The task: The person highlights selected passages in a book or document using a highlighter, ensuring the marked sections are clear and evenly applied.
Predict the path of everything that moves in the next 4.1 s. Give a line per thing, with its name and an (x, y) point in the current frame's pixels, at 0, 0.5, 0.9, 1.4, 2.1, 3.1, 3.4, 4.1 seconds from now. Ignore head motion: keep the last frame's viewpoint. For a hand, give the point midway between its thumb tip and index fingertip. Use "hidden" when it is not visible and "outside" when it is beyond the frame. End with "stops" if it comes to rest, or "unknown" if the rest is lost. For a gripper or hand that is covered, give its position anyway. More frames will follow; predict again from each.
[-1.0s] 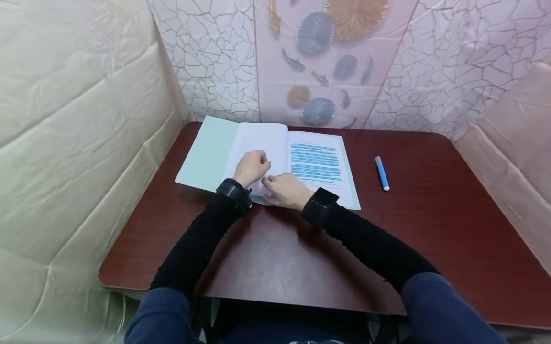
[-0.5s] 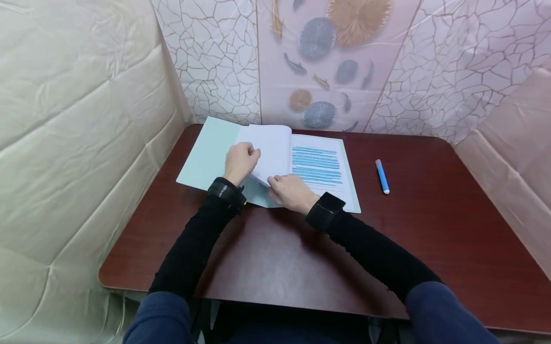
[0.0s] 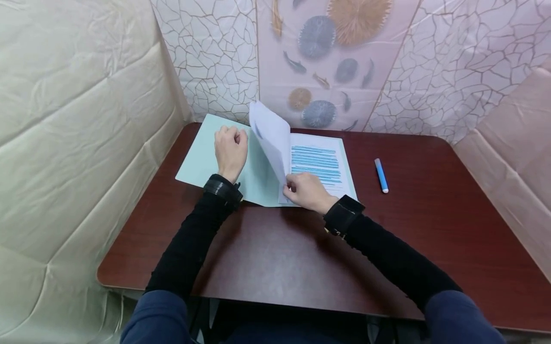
light green folder: (212, 156) (212, 156) (212, 156) (212, 156) (234, 159) (265, 148) (294, 131) (317, 159)
bunch of white printed pages: (273, 143) (307, 155) (313, 160) (314, 170) (314, 170) (314, 170) (314, 170) hidden
left hand: (246, 139) (249, 142) (251, 142) (244, 143) (211, 143) (255, 109) (291, 137) (309, 179)
right hand: (293, 188) (307, 188) (314, 209) (317, 183) (346, 180) (350, 174) (356, 170) (365, 159)

